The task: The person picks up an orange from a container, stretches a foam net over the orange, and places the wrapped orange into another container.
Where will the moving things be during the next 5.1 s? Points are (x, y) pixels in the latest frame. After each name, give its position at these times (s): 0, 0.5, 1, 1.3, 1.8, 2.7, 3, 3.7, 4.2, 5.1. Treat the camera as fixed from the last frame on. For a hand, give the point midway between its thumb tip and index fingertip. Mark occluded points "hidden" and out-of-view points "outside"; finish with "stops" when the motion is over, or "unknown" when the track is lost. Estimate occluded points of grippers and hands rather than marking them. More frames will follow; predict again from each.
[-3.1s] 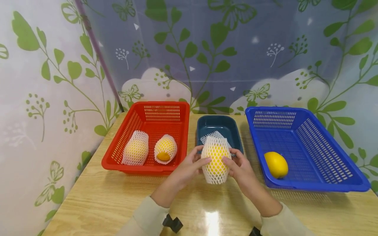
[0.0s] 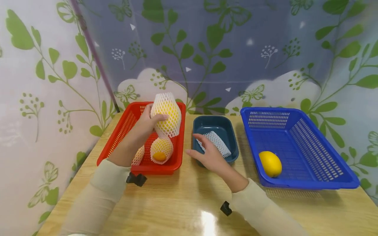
orange wrapped in white foam net: (166, 115) (154, 101) (147, 110) (145, 117) (148, 125) stops
left hand: (166, 111) (155, 98) (147, 104) (145, 112) (148, 121) (147, 118) (147, 113) (174, 103) (217, 121) (258, 156)
right hand: (190, 140) (176, 149) (174, 150) unknown

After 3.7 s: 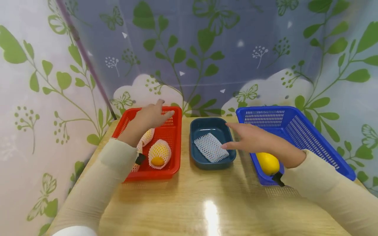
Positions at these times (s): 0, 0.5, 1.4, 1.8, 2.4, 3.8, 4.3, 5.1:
orange: (268, 163) (268, 163) (268, 163) (268, 163) (268, 163) (263, 141) (236, 144) (213, 157)
left hand: (169, 108) (212, 123) (255, 156) (258, 160) (258, 160) (247, 147) (222, 140) (211, 148)
right hand: (222, 134) (250, 126) (256, 143) (255, 153) (256, 158) (255, 139) (233, 145) (216, 157)

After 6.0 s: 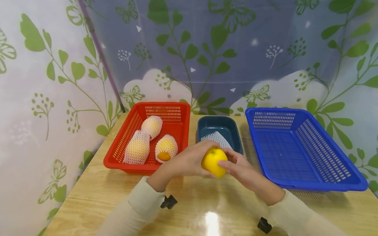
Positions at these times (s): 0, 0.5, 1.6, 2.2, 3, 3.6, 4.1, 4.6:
orange: (215, 163) (215, 164) (214, 173) (215, 184) stops
left hand: (216, 160) (212, 157) (213, 167) (213, 177) (216, 178) stops
right hand: (215, 154) (218, 158) (215, 170) (215, 179) (217, 180) (218, 162) (213, 130) (216, 139)

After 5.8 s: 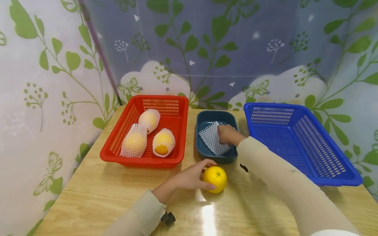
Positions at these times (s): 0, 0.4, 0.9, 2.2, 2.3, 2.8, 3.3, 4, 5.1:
white foam net: (214, 138) (217, 129) (219, 133) (213, 152) (214, 153) (204, 158) (216, 161) (217, 176) (215, 177)
left hand: (214, 172) (214, 170) (204, 130) (205, 136) (206, 138) (208, 146) (204, 152) (204, 172) (203, 170)
right hand: (220, 137) (223, 129) (230, 137) (219, 120) (216, 124) (216, 136) (219, 151) (224, 166) (224, 169)

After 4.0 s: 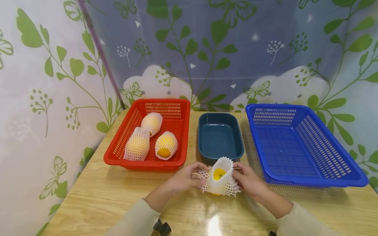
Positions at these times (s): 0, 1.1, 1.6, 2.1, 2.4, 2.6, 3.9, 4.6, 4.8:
orange: (219, 181) (218, 181) (217, 181) (218, 168) (219, 148) (218, 148) (216, 150) (214, 150) (213, 152)
white foam net: (220, 178) (218, 179) (218, 179) (218, 165) (219, 141) (218, 140) (216, 145) (216, 146) (214, 148)
left hand: (207, 174) (206, 173) (207, 173) (207, 160) (207, 138) (207, 137) (205, 141) (203, 139) (202, 138)
right hand: (227, 168) (227, 171) (225, 172) (227, 160) (227, 140) (226, 139) (225, 140) (224, 143) (223, 146)

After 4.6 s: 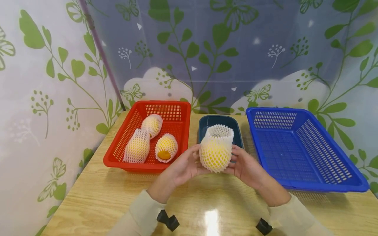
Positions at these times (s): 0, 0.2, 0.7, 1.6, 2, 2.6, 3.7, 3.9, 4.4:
orange: (215, 154) (213, 156) (215, 156) (215, 158) (215, 158) (218, 158) (216, 159) (217, 160) (222, 160)
white foam net: (216, 149) (214, 152) (215, 152) (216, 156) (216, 156) (217, 157) (217, 159) (219, 159) (222, 158)

